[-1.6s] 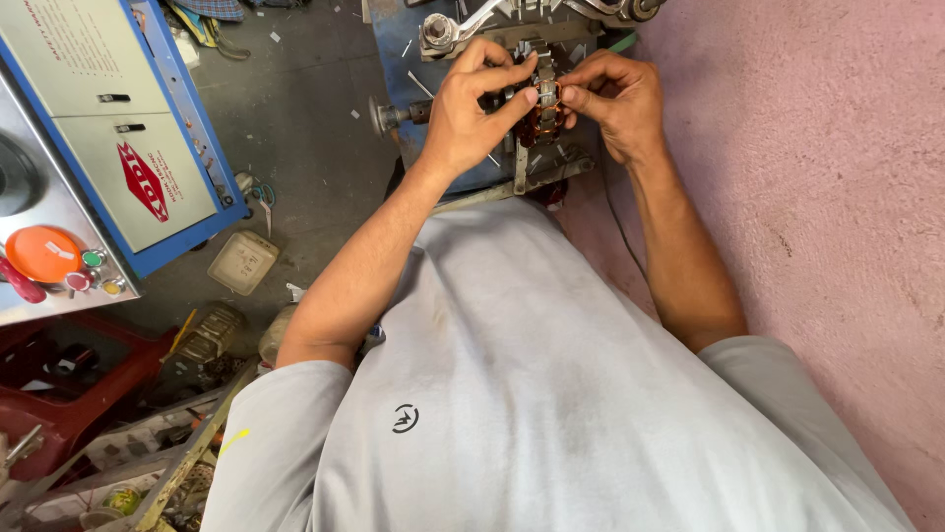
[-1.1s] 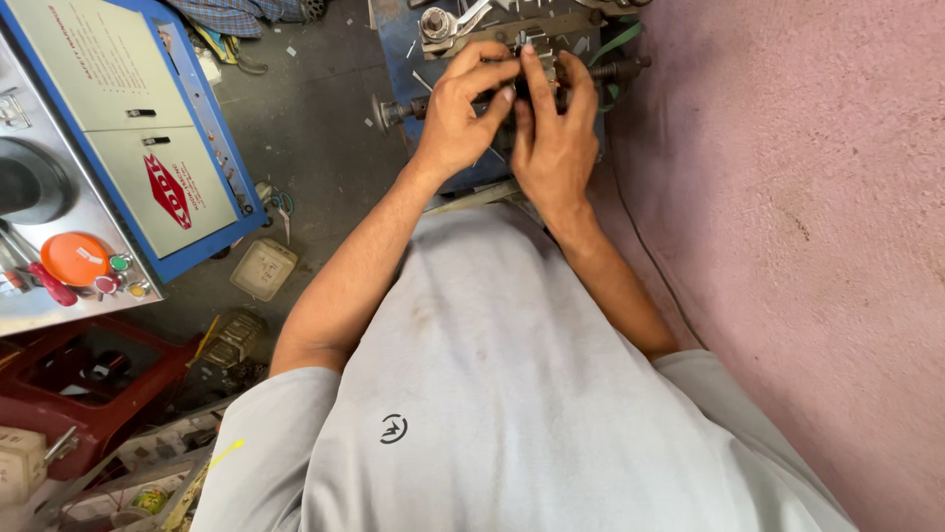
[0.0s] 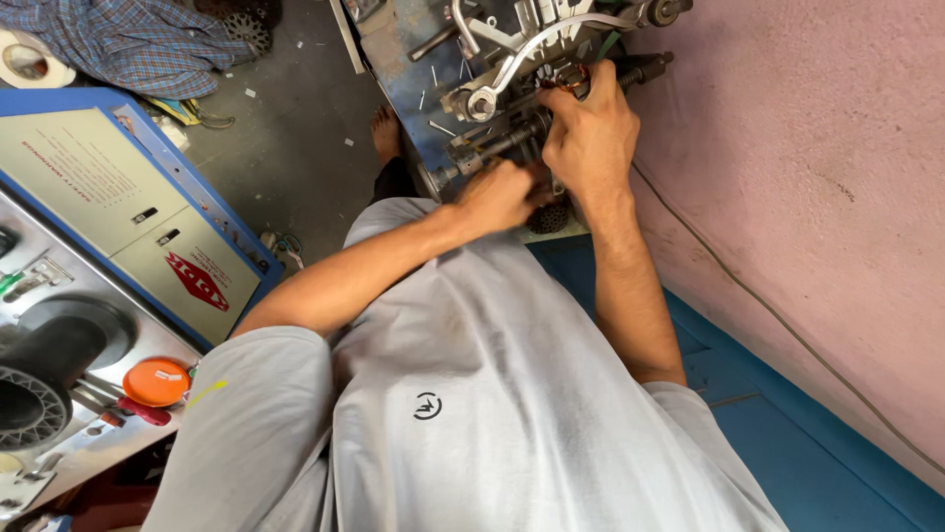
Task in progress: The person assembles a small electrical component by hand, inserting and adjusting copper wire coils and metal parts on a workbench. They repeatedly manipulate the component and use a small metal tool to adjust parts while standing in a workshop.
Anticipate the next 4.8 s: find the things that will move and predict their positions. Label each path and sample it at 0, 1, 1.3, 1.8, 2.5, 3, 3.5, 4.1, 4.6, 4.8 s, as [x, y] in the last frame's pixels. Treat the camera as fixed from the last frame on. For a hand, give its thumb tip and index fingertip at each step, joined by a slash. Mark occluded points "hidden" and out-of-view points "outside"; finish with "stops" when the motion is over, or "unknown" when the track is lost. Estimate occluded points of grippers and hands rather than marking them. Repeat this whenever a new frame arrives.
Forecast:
copper-wound stator: [563, 80] [554, 67] [554, 54] [571, 98] stops
flat metal lever bar: [520, 216] [491, 186] [491, 186] [491, 186] [481, 203] [474, 207] [527, 180] [472, 195] [480, 196] [482, 196]
bent metal winding arm: [464, 27] [469, 19] [470, 7] [459, 14] [459, 14] hidden hidden hidden hidden hidden
left hand: [548, 191]/[544, 174] [489, 4]/[468, 29] [481, 7]/[464, 26] [354, 7]/[355, 25] [322, 10]/[326, 37] outside outside outside outside outside
right hand: [563, 113]/[544, 96] [560, 93]/[535, 79] [555, 86]/[533, 67] [541, 145]/[629, 99] [528, 119]/[541, 134] [531, 111]/[534, 132] [498, 154]/[499, 163] [574, 152]/[589, 170] [581, 100]/[609, 129] [574, 113]/[603, 140]

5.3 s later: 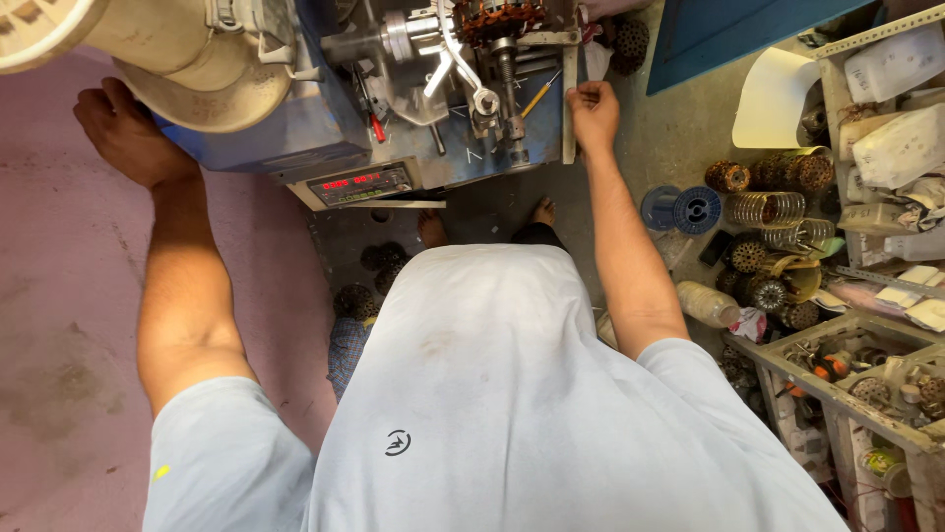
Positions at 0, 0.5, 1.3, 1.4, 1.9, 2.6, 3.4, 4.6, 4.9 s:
left hand: [146, 99]/[138, 108] [160, 98]/[125, 83] [134, 84]/[123, 93] [122, 80]/[123, 90] [139, 107]/[126, 99] [148, 98]/[135, 100] [142, 100]/[137, 104] [137, 104]/[119, 81] [142, 101]/[133, 92]
right hand: [571, 90]/[580, 89] [562, 100]/[572, 100] stops

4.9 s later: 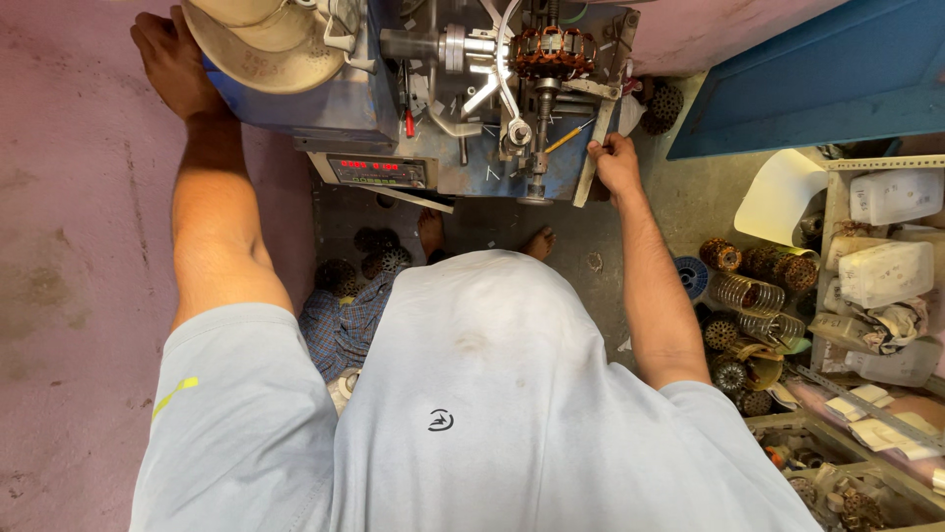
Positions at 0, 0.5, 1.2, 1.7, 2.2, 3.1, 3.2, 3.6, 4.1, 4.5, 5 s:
flat metal lever bar: [592, 157] [594, 157] [595, 155] [605, 126] stops

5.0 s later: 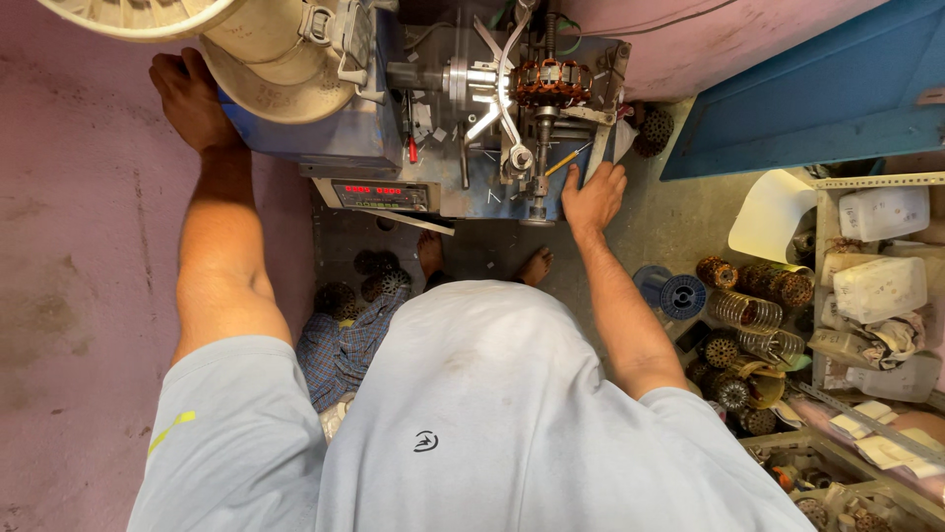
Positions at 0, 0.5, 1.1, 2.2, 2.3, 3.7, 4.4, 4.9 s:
flat metal lever bar: [596, 154] [596, 155] [596, 154] [597, 153] [597, 154] [602, 153] [594, 192] [594, 192]
left hand: [208, 73]/[200, 73] [210, 74]/[199, 67] [207, 71]/[199, 69] [210, 65]/[196, 67] [210, 65]/[196, 69] [202, 79]/[189, 67] [520, 23]/outside [532, 111]/[468, 99]
right hand: [572, 168]/[596, 173] [573, 167]/[595, 174] [573, 167]/[595, 173] [572, 167]/[595, 173] [572, 168]/[595, 173] [577, 168]/[601, 169] [554, 129]/[571, 111] [553, 124]/[556, 95]

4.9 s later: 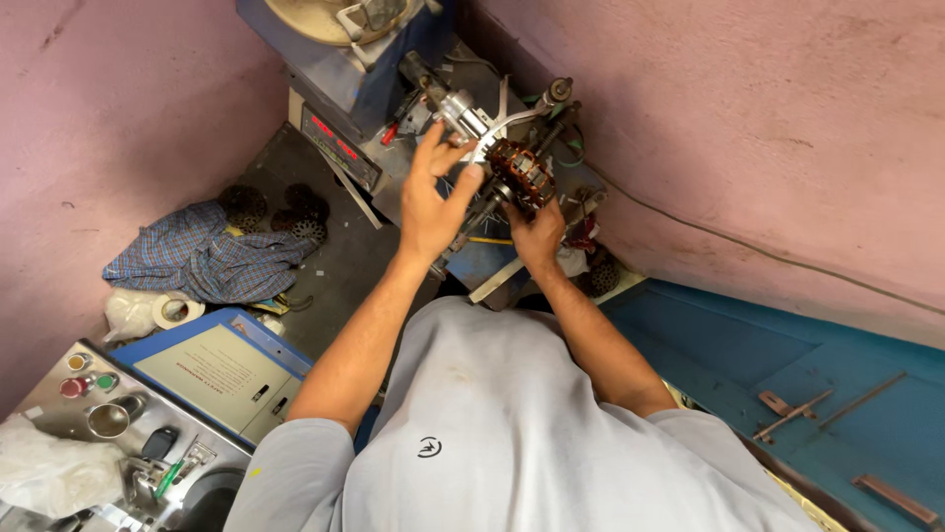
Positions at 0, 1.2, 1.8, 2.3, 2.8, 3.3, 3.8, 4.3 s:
copper-wound stator: [521, 173] [534, 182] [546, 189] [552, 191] [547, 186] [548, 187] stops
flat metal lever bar: [499, 278] [552, 286] [567, 276] stops
left hand: [479, 172]/[439, 122] [554, 307]/[527, 302] [547, 178]/[501, 172] [544, 192]/[536, 190] [542, 187]/[514, 165] [540, 182]/[506, 163] [565, 198]/[521, 182] [546, 181]/[488, 181]
right hand: [505, 202]/[524, 182] [522, 224]/[529, 197] [529, 153]/[517, 144] [514, 149]/[505, 146] [548, 172]/[535, 153] [548, 164]/[541, 158] [518, 174]/[499, 177] [542, 160]/[533, 156]

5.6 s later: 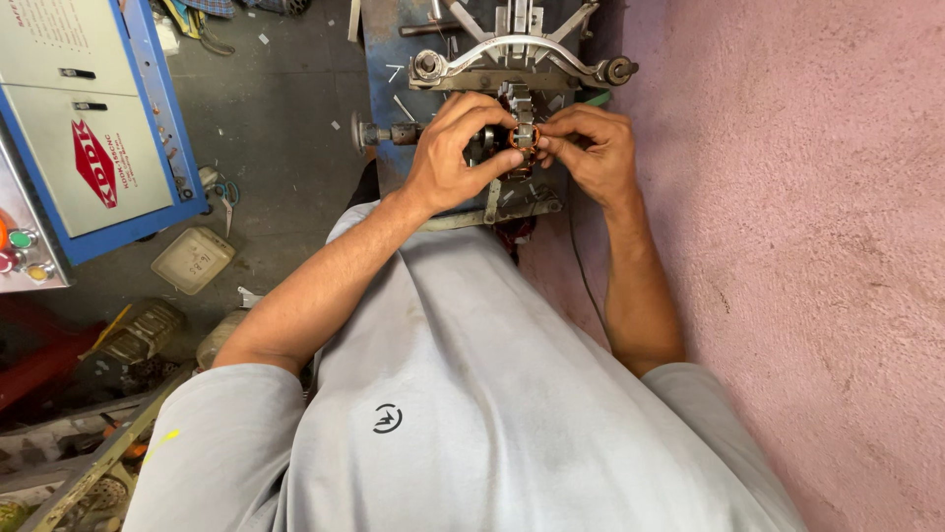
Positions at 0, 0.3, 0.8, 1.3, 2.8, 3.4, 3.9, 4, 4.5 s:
thin metal rod tool: hidden hidden hidden hidden [599, 220] [621, 142] [617, 122] [615, 135] [600, 132]
left hand: [519, 156]/[509, 125] [510, 141]/[504, 130] [511, 142]/[506, 134] [480, 152]/[488, 137] [589, 245]/[589, 231] [507, 145]/[503, 139] stops
right hand: [541, 136]/[541, 128] [543, 142]/[540, 138] [538, 141]/[544, 138] [630, 119]/[643, 103] [589, 208]/[585, 164] [566, 136]/[551, 127] stops

